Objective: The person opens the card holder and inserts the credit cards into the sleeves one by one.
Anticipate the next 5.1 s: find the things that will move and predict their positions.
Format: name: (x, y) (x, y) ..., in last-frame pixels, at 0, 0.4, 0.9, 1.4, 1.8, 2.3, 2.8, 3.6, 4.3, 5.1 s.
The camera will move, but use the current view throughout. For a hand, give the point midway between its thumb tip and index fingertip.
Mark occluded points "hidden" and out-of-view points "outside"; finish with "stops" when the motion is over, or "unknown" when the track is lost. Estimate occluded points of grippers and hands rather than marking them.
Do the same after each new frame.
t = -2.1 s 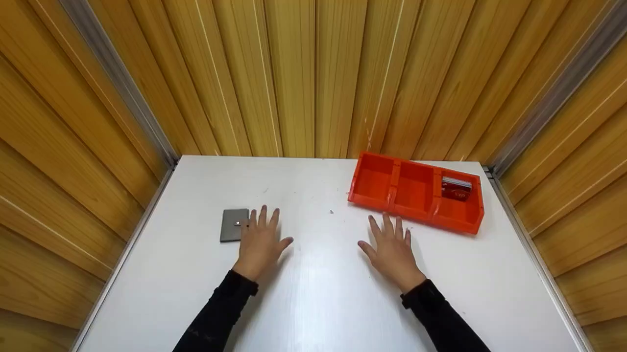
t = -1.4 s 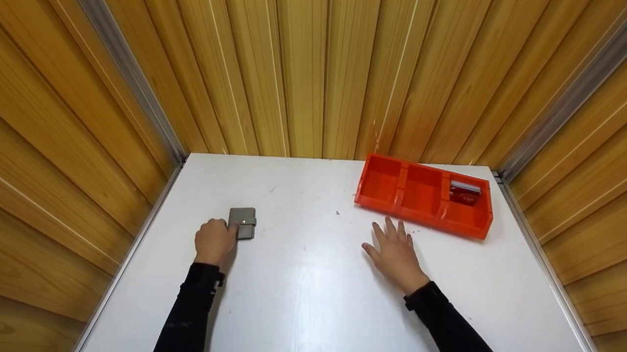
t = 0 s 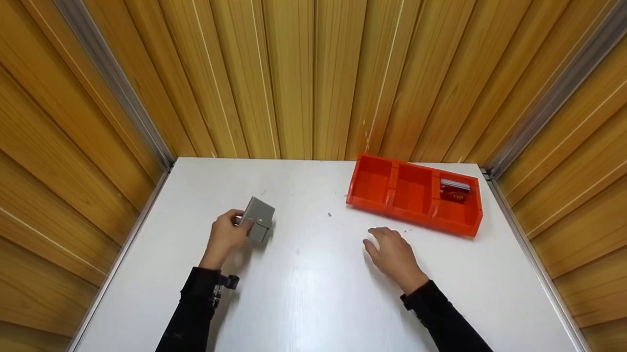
gray card holder: (258, 220) (280, 216) (320, 227) (333, 240) (335, 242) (334, 242) (330, 239) (329, 240) (333, 241) (334, 248)
left hand: (254, 220) (277, 220) (317, 234) (332, 248) (335, 252) (334, 251) (328, 247) (326, 247) (329, 246) (332, 249)
right hand: (372, 240) (368, 237) (348, 242) (346, 250) (349, 254) (351, 253) (356, 250) (365, 245) (353, 239) (350, 249)

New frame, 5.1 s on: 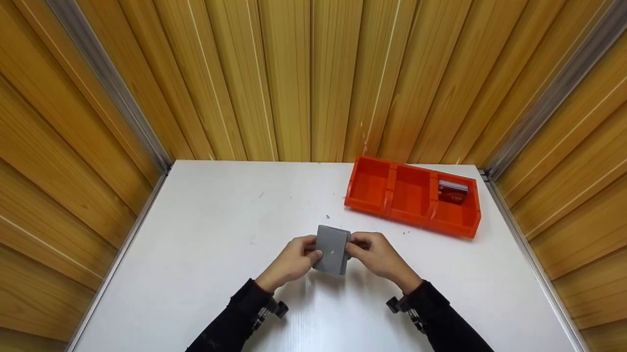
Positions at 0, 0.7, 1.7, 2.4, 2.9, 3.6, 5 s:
gray card holder: (331, 250) (337, 255) (346, 255) (340, 265) (335, 264) stops
left hand: (329, 251) (326, 251) (320, 254) (333, 271) (318, 269) (308, 274) (307, 275)
right hand: (347, 252) (353, 255) (361, 254) (358, 259) (361, 259) (364, 262) (356, 258)

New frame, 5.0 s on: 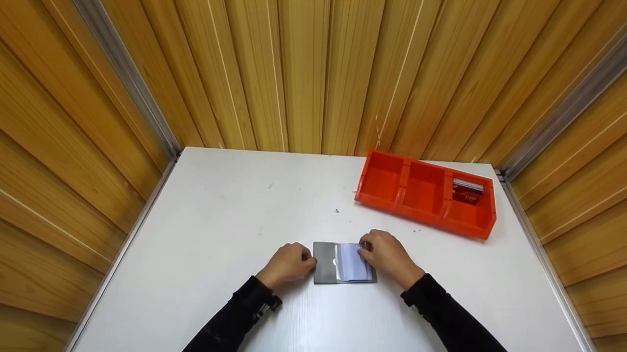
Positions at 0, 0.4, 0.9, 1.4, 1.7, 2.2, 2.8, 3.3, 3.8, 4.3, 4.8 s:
left hand: (315, 269) (316, 268) (317, 267) (317, 268) (318, 267) (316, 267) (321, 267) (322, 265) (322, 264) (326, 266) (328, 269)
right hand: (365, 254) (368, 254) (364, 249) (351, 246) (341, 247) (339, 248) (346, 256) (347, 255) (361, 248) (371, 245) (385, 235)

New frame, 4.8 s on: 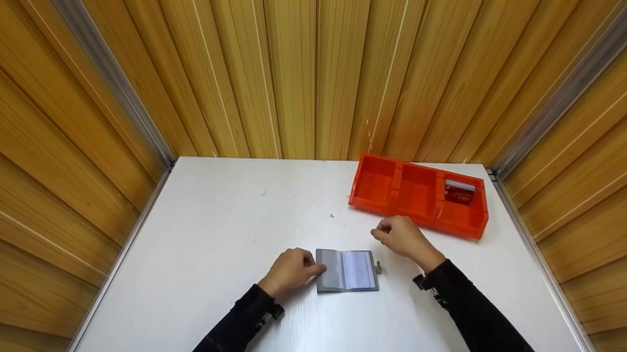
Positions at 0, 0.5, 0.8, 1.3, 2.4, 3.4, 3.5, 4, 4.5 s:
right hand: (379, 238) (427, 209) (453, 198) (475, 193) (480, 191) (480, 190) (479, 191) (478, 199) (479, 193)

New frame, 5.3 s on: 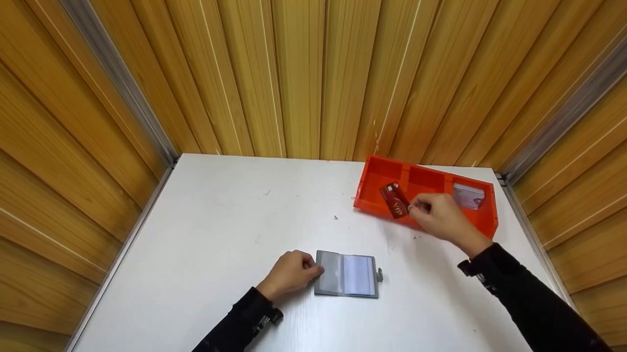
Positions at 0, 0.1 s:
right hand: (415, 215) (406, 223)

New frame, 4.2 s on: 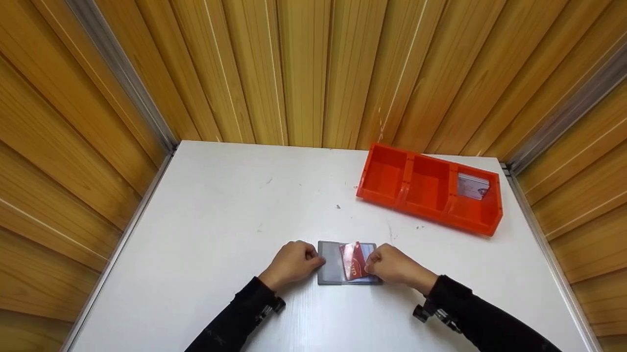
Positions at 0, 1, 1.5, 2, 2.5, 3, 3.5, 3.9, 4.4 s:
red VIP credit card: (353, 261) (347, 260) (347, 260) (340, 259) (336, 260) (335, 259) (333, 257) stops
right hand: (376, 276) (368, 276) (369, 275) (362, 276) (359, 276) (359, 274) (356, 272) (350, 273) (362, 241)

